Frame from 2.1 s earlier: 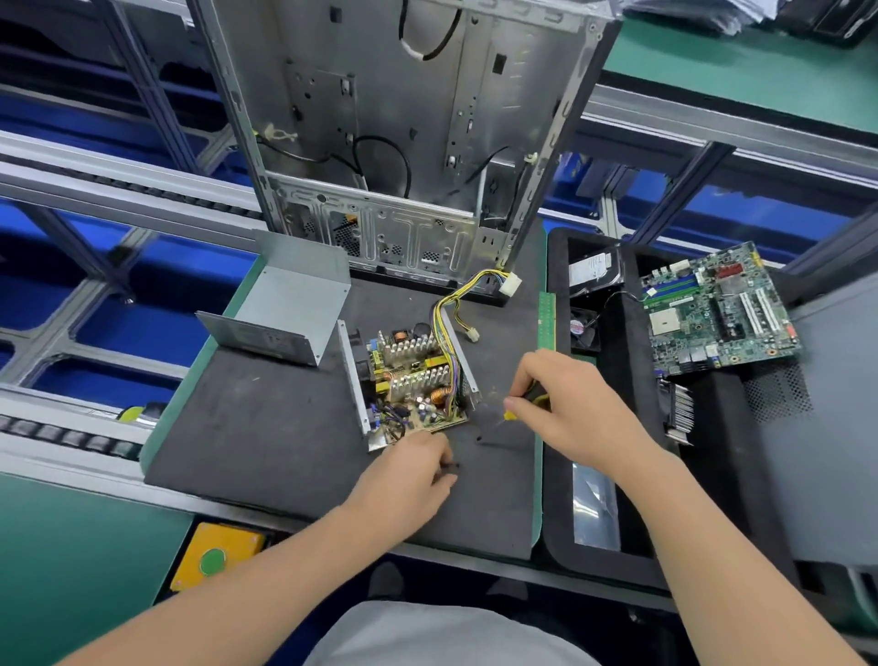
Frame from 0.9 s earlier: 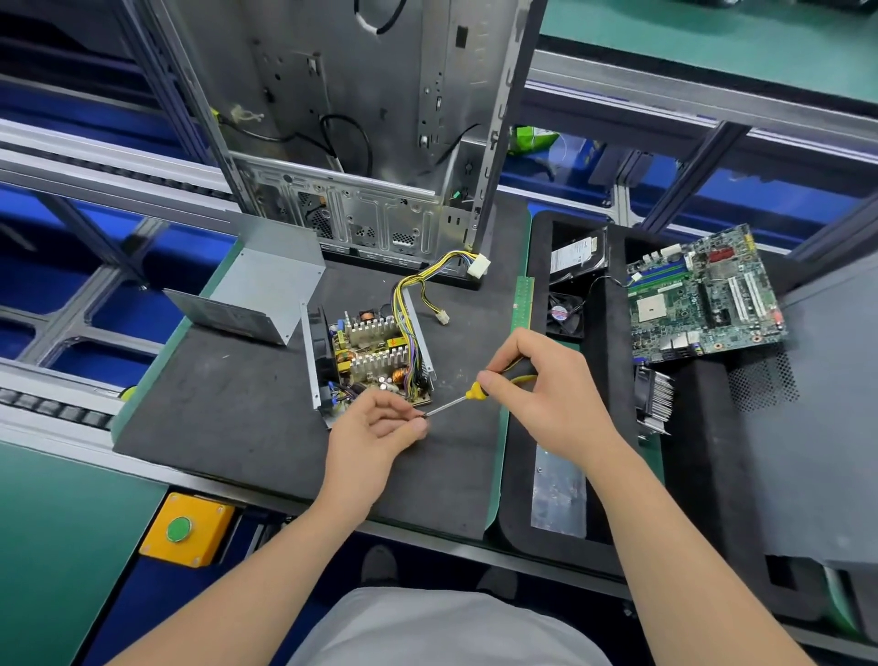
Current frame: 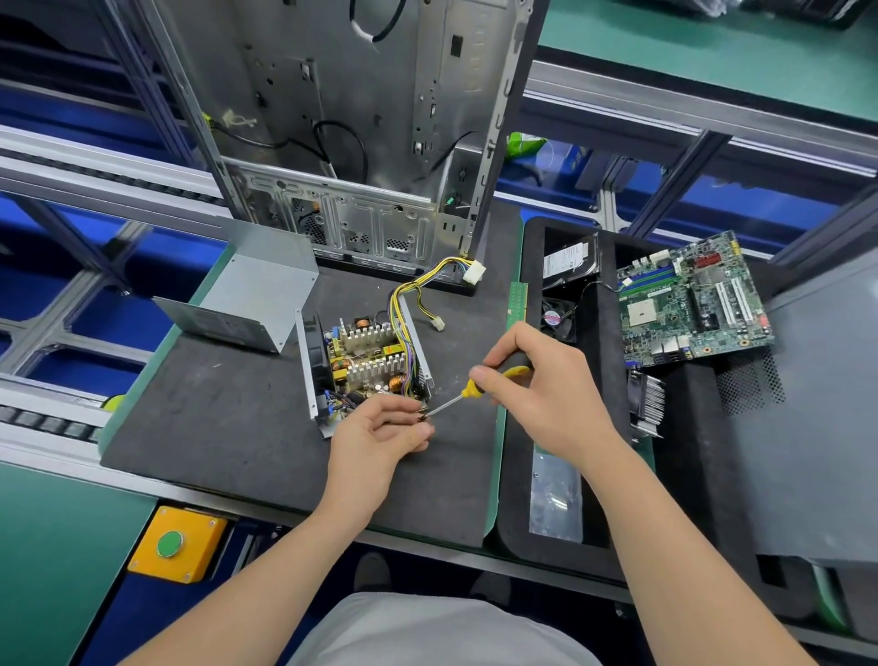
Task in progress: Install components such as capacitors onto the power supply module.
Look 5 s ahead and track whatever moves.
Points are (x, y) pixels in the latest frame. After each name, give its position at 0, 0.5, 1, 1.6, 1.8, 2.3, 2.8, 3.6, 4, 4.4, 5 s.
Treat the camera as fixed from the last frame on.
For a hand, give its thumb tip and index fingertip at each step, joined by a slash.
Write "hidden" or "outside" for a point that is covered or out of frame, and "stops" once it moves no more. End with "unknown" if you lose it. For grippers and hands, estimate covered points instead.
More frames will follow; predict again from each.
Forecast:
yellow and black screwdriver: (473, 389) (450, 389) (417, 394) hidden hidden hidden (399, 386) (424, 375) (419, 363) (417, 387) hidden
left hand: (425, 428)/(417, 408) (408, 435)/(419, 413) (399, 435)/(416, 403) (399, 433)/(415, 401) (399, 433)/(415, 399) (400, 436)/(416, 398) (401, 436)/(417, 397) (425, 395)/(419, 381) (420, 393)/(418, 377) (417, 397)/(416, 387) (418, 397)/(422, 379)
right hand: (472, 372)/(494, 370) (450, 379)/(464, 379) (425, 383)/(436, 383) (416, 382)/(424, 380) (414, 383)/(420, 379) (412, 375)/(417, 365) (413, 383)/(405, 374) (425, 376)/(427, 354) (408, 356)/(427, 353) (405, 349)/(422, 350) (412, 362)/(434, 364)

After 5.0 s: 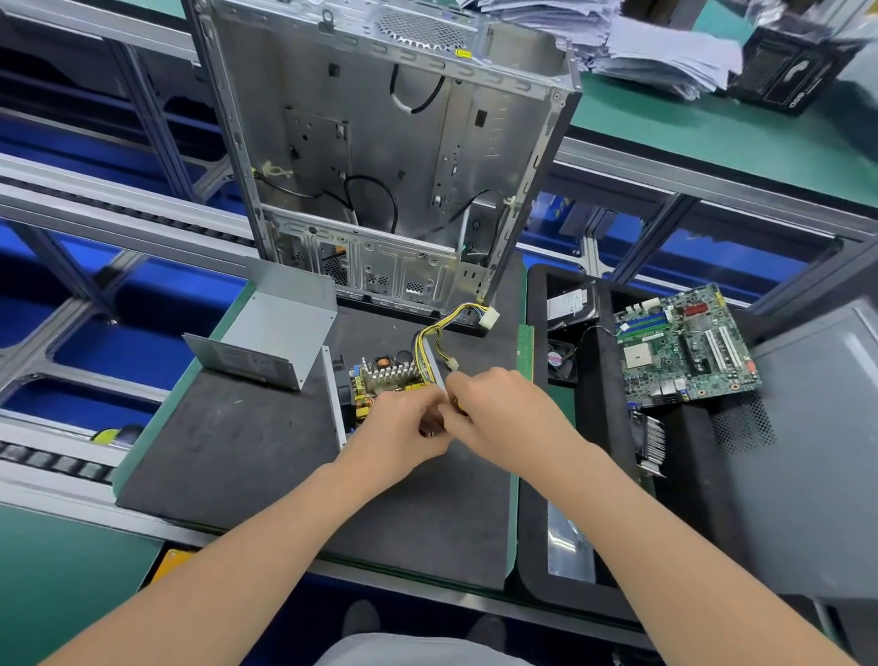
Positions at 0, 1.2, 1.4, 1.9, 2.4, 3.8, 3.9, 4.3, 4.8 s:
yellow and black screwdriver: hidden (451, 426) (449, 425) (450, 425) (450, 426) hidden hidden (450, 411) (497, 378)
open power supply module with wires: (388, 390) (388, 390) (388, 391) (389, 391) (388, 389) (387, 388) (388, 388) (386, 388) (388, 420)
left hand: (442, 436)/(447, 419) (446, 439)/(452, 421) (442, 438)/(447, 423) (440, 438)/(448, 421) (451, 437)/(445, 430) (444, 438)/(456, 421) (441, 437)/(458, 420) (416, 429)/(445, 416) (450, 380)/(465, 383)
right hand: (444, 402)/(464, 405) (448, 388)/(474, 399) (446, 376)/(472, 401) (443, 403)/(453, 398) (415, 385)/(469, 397) (457, 416)/(441, 400) (450, 414)/(439, 398) (440, 413)/(440, 402) (515, 374)/(525, 375)

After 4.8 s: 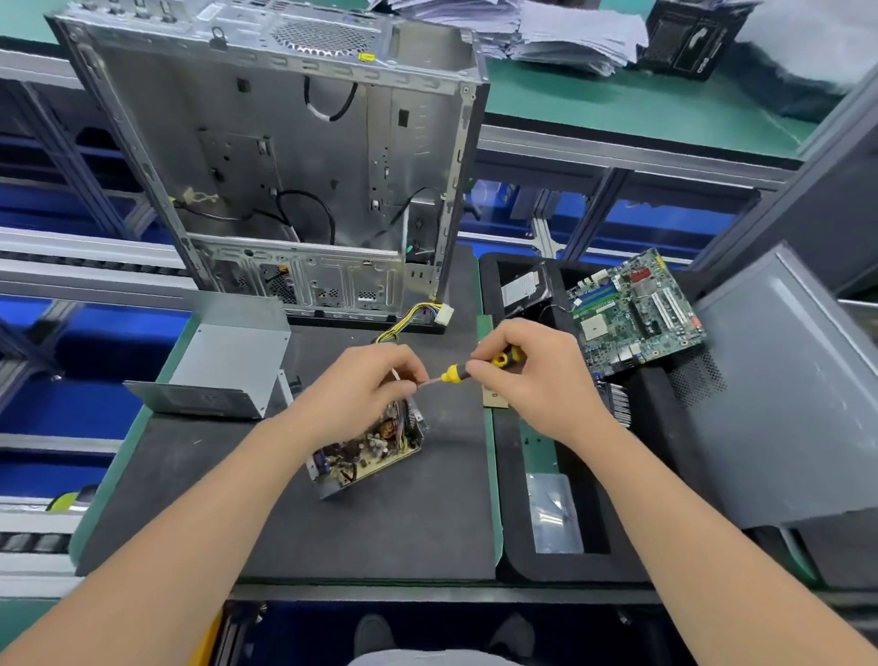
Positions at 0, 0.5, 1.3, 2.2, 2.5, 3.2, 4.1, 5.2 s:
yellow and black screwdriver: (453, 373) (586, 382) (603, 397) (522, 420) (525, 422) (565, 399) (567, 364) (435, 379)
small screw: hidden hidden hidden hidden hidden hidden (531, 371) (341, 374)
left hand: (410, 383)/(424, 383) (526, 364)/(537, 340) (474, 396)/(492, 383) (467, 394)/(486, 378) (468, 394)/(487, 380) (469, 396)/(488, 384) (520, 371)/(524, 369) (336, 378)/(340, 377)
right hand: (470, 367)/(480, 366) (591, 395)/(582, 385) (588, 397)/(599, 404) (519, 440)/(523, 438) (524, 434)/(527, 440) (535, 400)/(535, 392) (536, 357)/(531, 369) (429, 392)/(427, 379)

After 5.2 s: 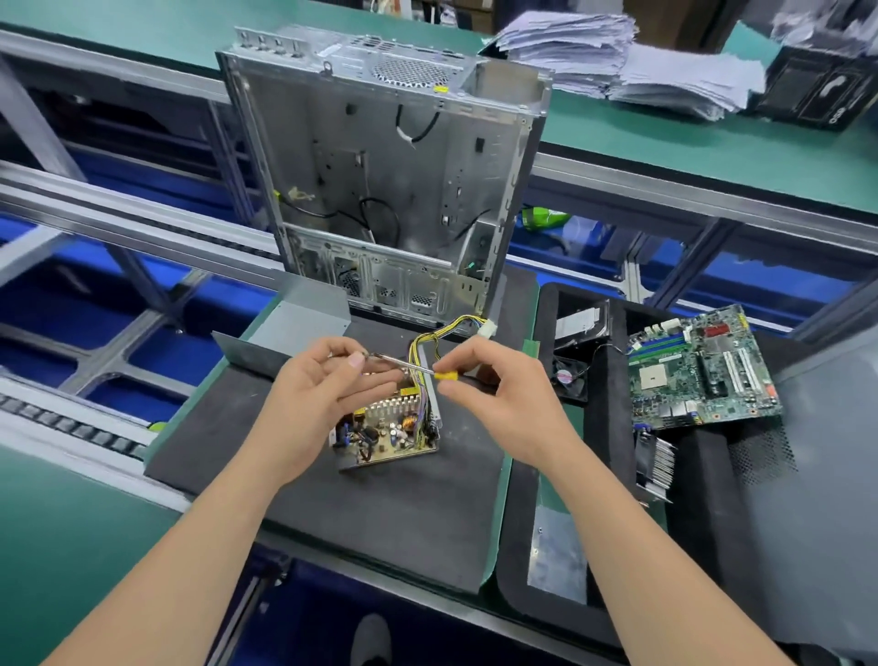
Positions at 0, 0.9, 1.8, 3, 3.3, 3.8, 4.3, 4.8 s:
yellow and black screwdriver: (447, 376) (422, 384) (433, 383) (448, 399) (435, 414) (397, 424) (382, 433) (375, 433)
small screw: (368, 354) (349, 366) (369, 375) (404, 411) hidden hidden hidden hidden
left hand: (362, 356)/(367, 357) (345, 361)/(352, 361) (363, 375)/(369, 375) (370, 448)/(382, 393) (370, 439)/(380, 398) (383, 433)/(371, 411) (384, 441)/(372, 408) (375, 432)/(370, 405)
right hand: (440, 387)/(440, 374) (419, 393)/(418, 379) (440, 374)/(438, 374) (463, 393)/(459, 387) (447, 406)/(443, 401) (407, 422)/(399, 418) (394, 428)/(385, 428) (388, 430)/(375, 429)

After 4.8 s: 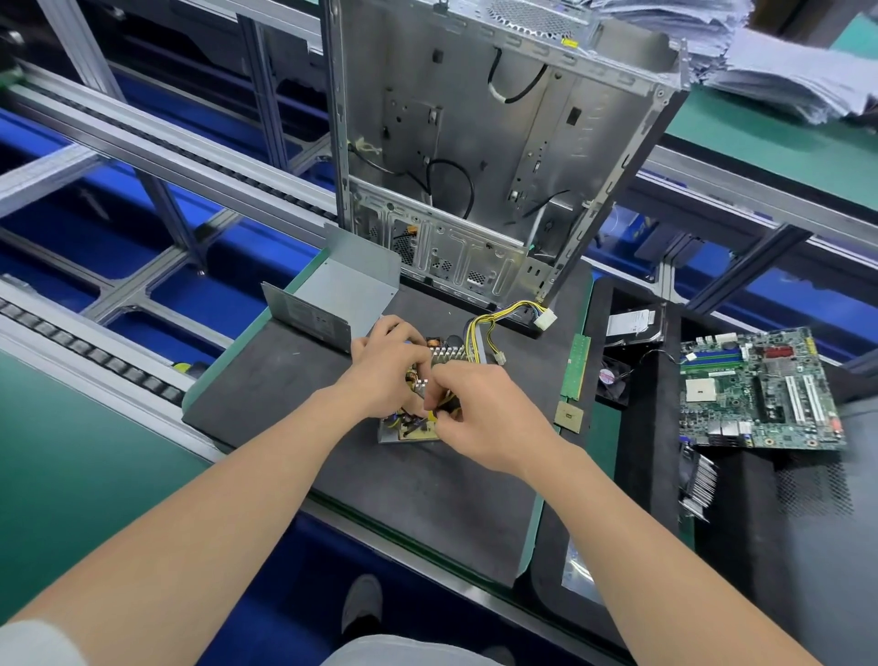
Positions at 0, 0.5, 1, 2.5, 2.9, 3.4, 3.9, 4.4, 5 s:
yellow and black screwdriver: (434, 415) hidden hidden (414, 398) stops
left hand: (421, 410)/(421, 383) (409, 387)/(432, 355) (426, 413)/(431, 377) (416, 415)/(413, 385) (419, 415)/(418, 383) (413, 416)/(420, 383) (416, 418)/(414, 396) (415, 418)/(421, 391) (415, 418)/(421, 392)
right hand: (447, 414)/(435, 411) (403, 403)/(403, 381) (375, 370)/(423, 368) (391, 377)/(423, 365) (364, 358)/(423, 366) (390, 374)/(432, 372) (417, 395)/(400, 390) (375, 348)/(438, 374) (396, 356)/(421, 355)

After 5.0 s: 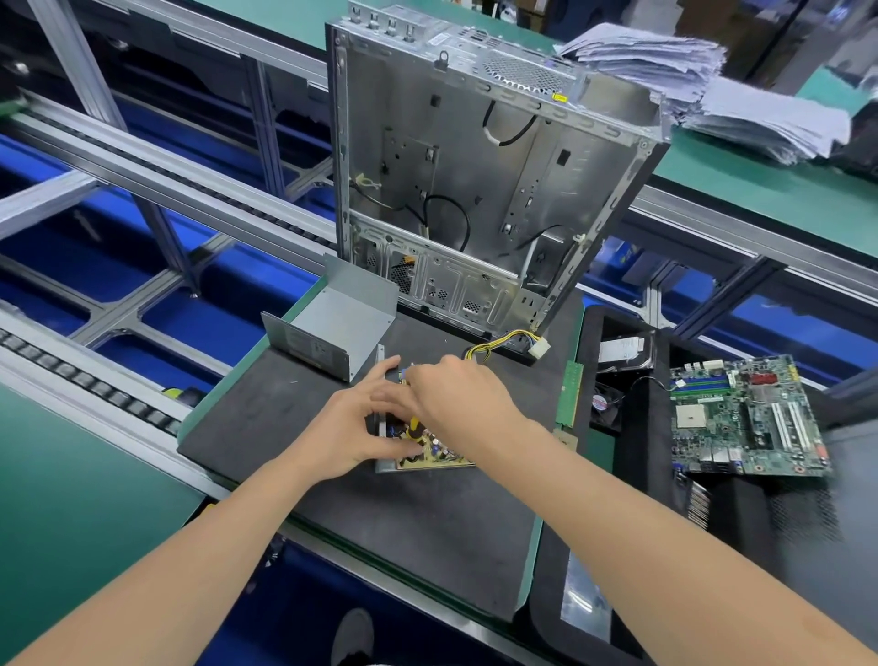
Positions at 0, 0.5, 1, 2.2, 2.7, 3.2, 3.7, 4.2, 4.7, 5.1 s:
yellow and black screwdriver: (414, 427) (413, 431) (417, 421) (462, 436) (492, 427) (512, 437) (662, 477) (695, 494) hidden hidden
left hand: (413, 449)/(419, 422) (414, 448)/(415, 433) (412, 443)/(409, 433) (428, 489)/(426, 471) (419, 472)/(437, 468) (450, 480)/(454, 476) (611, 499)/(607, 494) (598, 453)/(602, 442) (408, 441)/(410, 372) (393, 473)/(407, 351)
right hand: (396, 387)/(419, 385) (395, 404)/(418, 407) (416, 427)/(413, 420) (468, 382)/(486, 406) (512, 377)/(518, 407) (510, 373)/(527, 406) (660, 421)/(670, 452) (686, 434)/(690, 458) (455, 404)/(443, 376) (422, 422)/(417, 370)

